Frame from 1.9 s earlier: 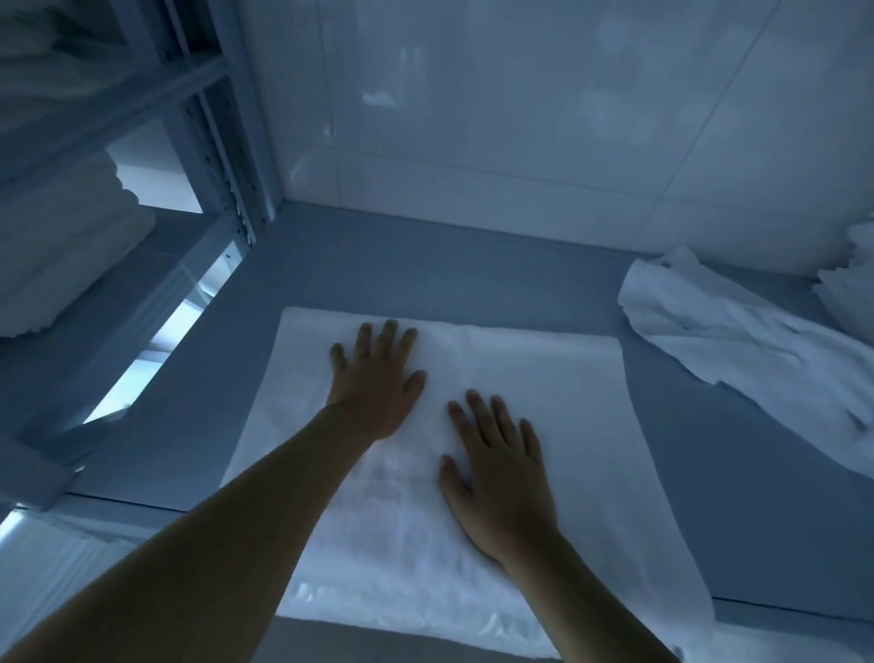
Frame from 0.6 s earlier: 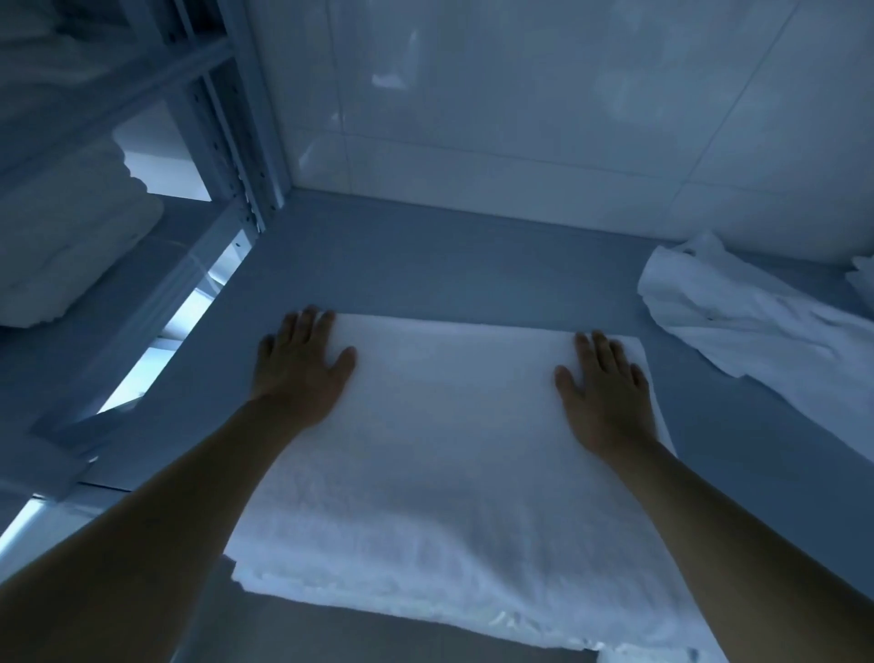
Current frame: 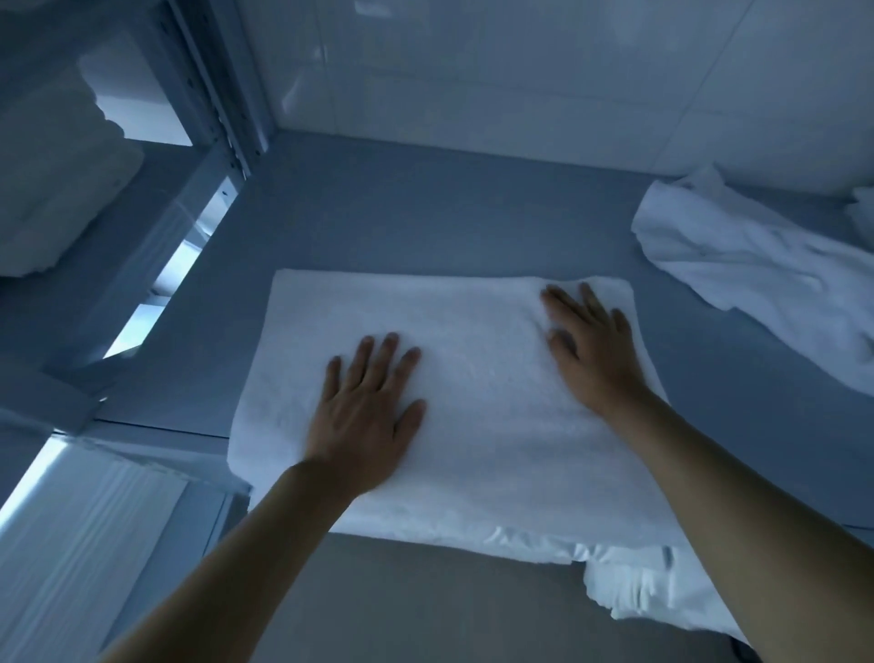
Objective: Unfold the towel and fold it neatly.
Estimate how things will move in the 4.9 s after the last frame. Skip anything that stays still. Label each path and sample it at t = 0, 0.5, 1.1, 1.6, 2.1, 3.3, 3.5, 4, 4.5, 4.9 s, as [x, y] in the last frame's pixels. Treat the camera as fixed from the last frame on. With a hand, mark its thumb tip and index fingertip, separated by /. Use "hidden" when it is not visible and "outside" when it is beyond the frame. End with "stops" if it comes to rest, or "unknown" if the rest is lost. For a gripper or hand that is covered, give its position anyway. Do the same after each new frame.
white towel: [457, 407] [466, 424] [466, 427] [476, 421] [474, 415] [480, 656] [465, 564] [463, 361] [456, 365] [459, 390]
left hand: [417, 397]/[409, 345] [419, 439]/[416, 381] [413, 457]/[404, 393] [392, 491]/[367, 405] [361, 494]/[366, 407] [122, 565]/[138, 520] [212, 462]/[217, 421] [303, 319]/[320, 257] [398, 509]/[392, 408] [345, 496]/[380, 435]
right hand: [556, 336]/[548, 295] [569, 375]/[569, 330] [503, 504]/[512, 420] [586, 519]/[605, 432] [589, 520]/[609, 432] [808, 612]/[799, 582] [737, 493]/[718, 463] [613, 340]/[622, 269] [488, 519]/[495, 413] [520, 507]/[498, 454]

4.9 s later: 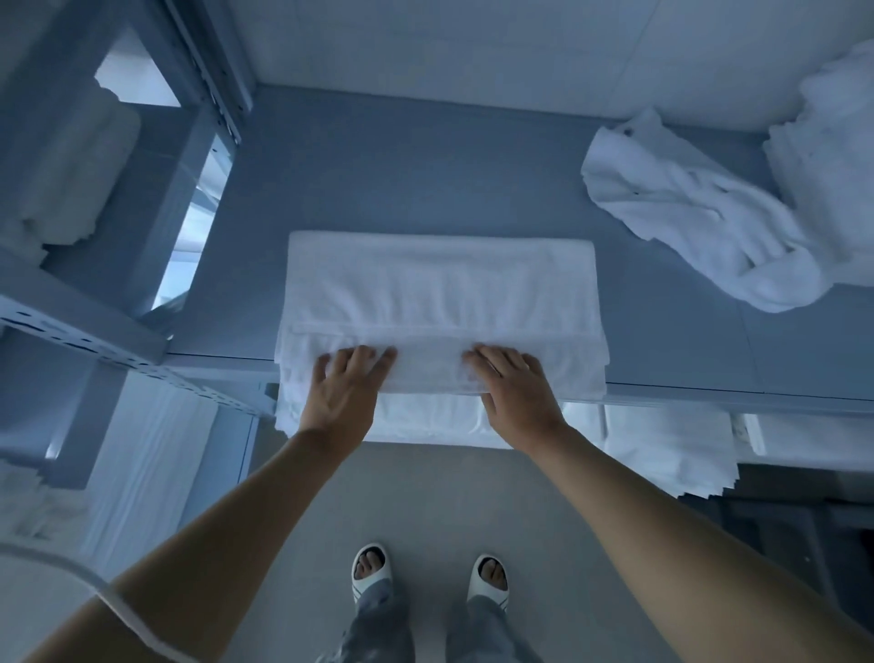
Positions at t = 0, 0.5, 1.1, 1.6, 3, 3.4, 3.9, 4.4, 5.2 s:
white towel: [441, 314] [443, 314] [444, 316] [442, 314] [445, 299] [444, 303] [441, 304] [445, 302] [445, 297]
left hand: [365, 393]/[386, 350] [376, 391]/[385, 350] [322, 374]/[334, 324] [374, 389]/[382, 340] [292, 363]/[345, 318] [383, 357]/[375, 313] [379, 274]/[365, 240] [427, 284]/[428, 251] [409, 284]/[410, 245]
right hand: [487, 391]/[471, 358] [475, 386]/[473, 356] [554, 378]/[534, 336] [503, 385]/[491, 347] [598, 367]/[554, 332] [549, 380]/[537, 324] [502, 284]/[515, 249] [509, 273]/[522, 237] [446, 288]/[455, 250]

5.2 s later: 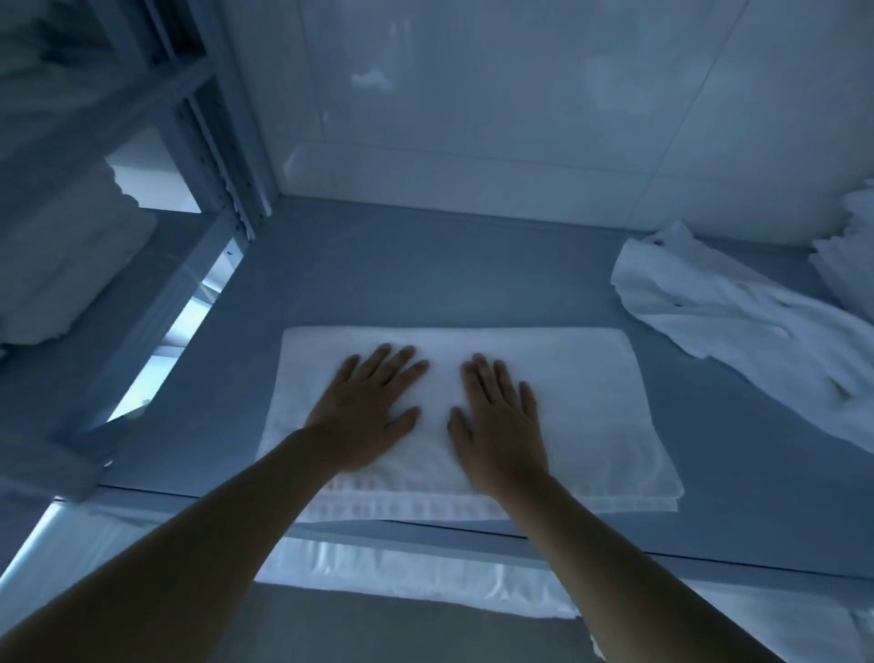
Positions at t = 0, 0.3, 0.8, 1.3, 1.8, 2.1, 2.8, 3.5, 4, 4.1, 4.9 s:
white towel: [457, 421] [452, 417] [428, 427] [439, 441] [471, 453] [479, 479] [487, 473] outside [438, 447] [433, 426] [449, 401]
left hand: [413, 403]/[417, 356] [365, 374]/[348, 333] [412, 386]/[421, 348] [423, 408]/[415, 365] [447, 451]/[443, 394] [454, 535]/[447, 467] [411, 547]/[447, 508] [465, 627]/[452, 583] [365, 410]/[348, 418] [353, 414]/[331, 386] [379, 478]/[405, 431]
right hand: [458, 411]/[471, 363] [455, 403]/[465, 355] [440, 421]/[441, 364] [462, 417]/[480, 367] [484, 452]/[481, 389] [497, 527]/[489, 453] [500, 568]/[495, 492] [524, 594]/[543, 564] [481, 478]/[472, 430] [478, 480]/[464, 439] [493, 471]/[483, 424]

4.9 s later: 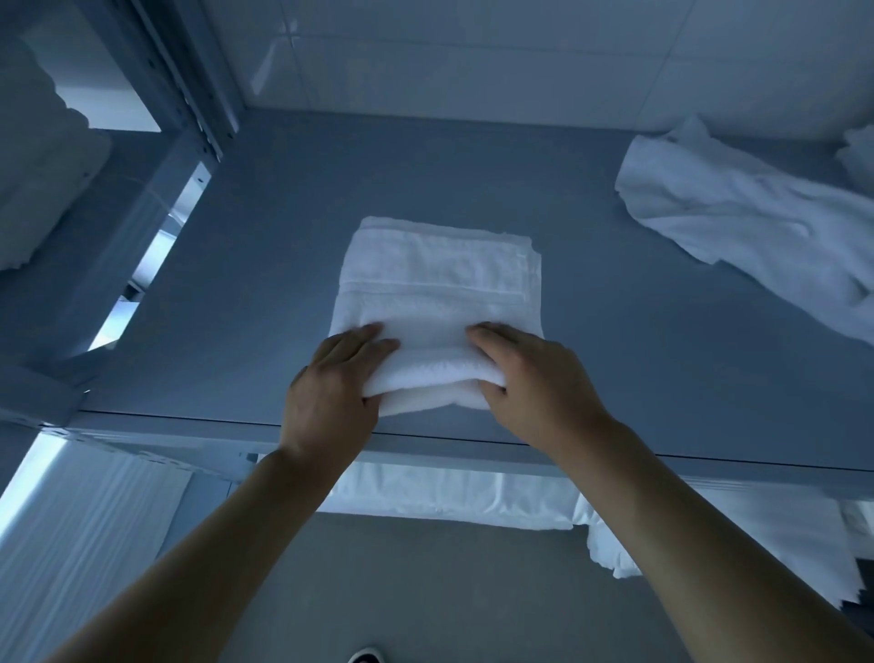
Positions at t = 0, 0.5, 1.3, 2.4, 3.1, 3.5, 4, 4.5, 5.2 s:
white towel: [437, 312] [436, 318] [430, 317] [420, 314] [422, 334] [414, 337] [353, 268] [305, 217] [293, 184]
left hand: [367, 394]/[391, 345] [344, 411]/[391, 351] [471, 387]/[482, 340] [452, 393]/[463, 340] [391, 280]/[356, 244] [397, 368]/[387, 317] [332, 286]/[328, 243] [284, 236]/[283, 200] [263, 195]/[267, 168]
right hand: [485, 381]/[474, 334] [543, 355]/[549, 303] [507, 298]/[527, 257] [456, 301]/[446, 264] [454, 335]/[455, 287] [442, 391]/[438, 341] [369, 306]/[371, 263] [317, 247]/[319, 208] [300, 208]/[305, 175]

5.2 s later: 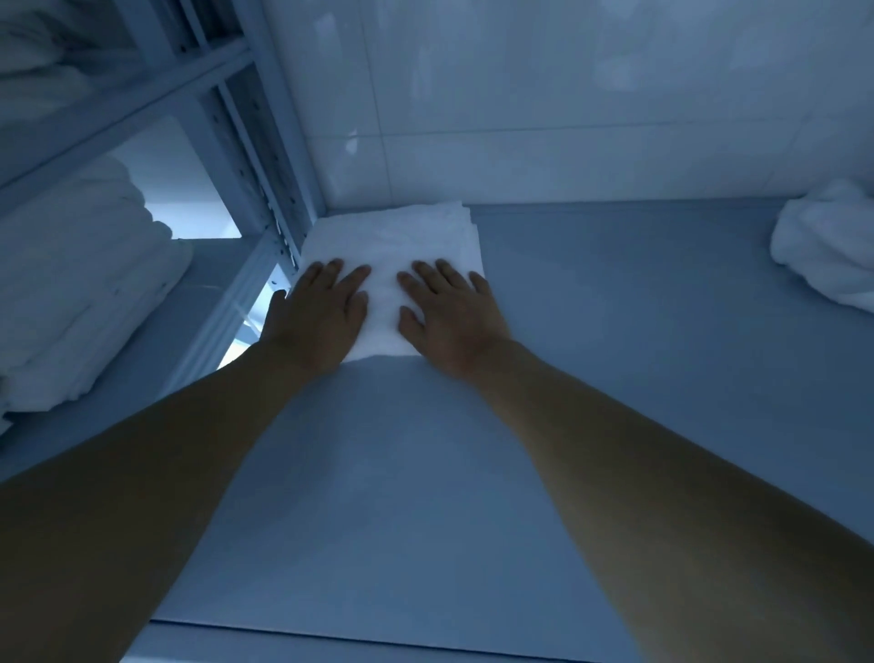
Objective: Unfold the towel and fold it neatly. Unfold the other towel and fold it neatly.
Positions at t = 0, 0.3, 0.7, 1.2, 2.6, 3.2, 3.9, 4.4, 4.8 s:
white towel: [828, 246] [828, 246] [828, 246] [828, 246] [808, 375] [752, 469] [786, 467] [771, 492] [780, 518]
left hand: [359, 295]/[361, 265] [352, 315]/[348, 281] [453, 418]/[440, 362] [812, 379]/[784, 322] [815, 483]/[766, 414] [814, 565]/[752, 486] [692, 379]/[725, 369] [845, 454]/[780, 371] [840, 487]/[766, 398]
right hand: [404, 307]/[406, 270] [420, 320]/[430, 276] [509, 378]/[515, 313] outside outside [747, 449]/[724, 397] outside outside outside

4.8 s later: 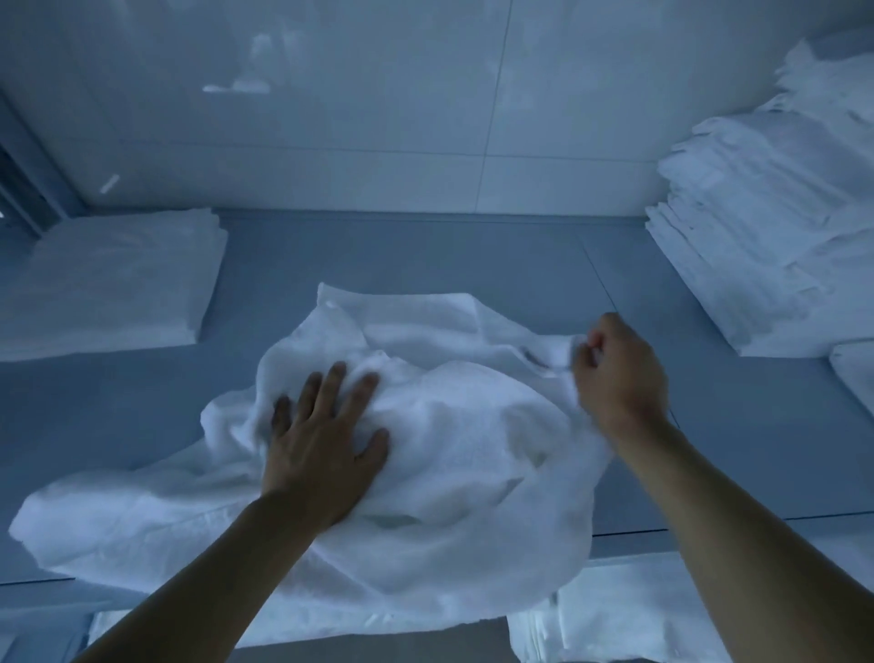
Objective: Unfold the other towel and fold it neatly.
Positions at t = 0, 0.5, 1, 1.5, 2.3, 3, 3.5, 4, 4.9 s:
white towel: [417, 458] [426, 468] [410, 471] [424, 461] [460, 456] [431, 505] [431, 486] [418, 518] [437, 497]
left hand: [383, 430]/[369, 373] [364, 457]/[355, 398] [372, 457]/[372, 425] [334, 585]/[335, 543] [343, 481]/[360, 398] [332, 558]/[323, 483] [345, 448]/[331, 399] [275, 575]/[274, 499] [339, 435]/[311, 384]
right hand: [593, 351]/[598, 354] [493, 384]/[512, 353] [464, 385]/[493, 345] [438, 369]/[485, 333] [506, 427]/[517, 379] [551, 498]/[558, 443] [548, 456]/[558, 401] [544, 521]/[537, 455] [568, 502]/[565, 439]

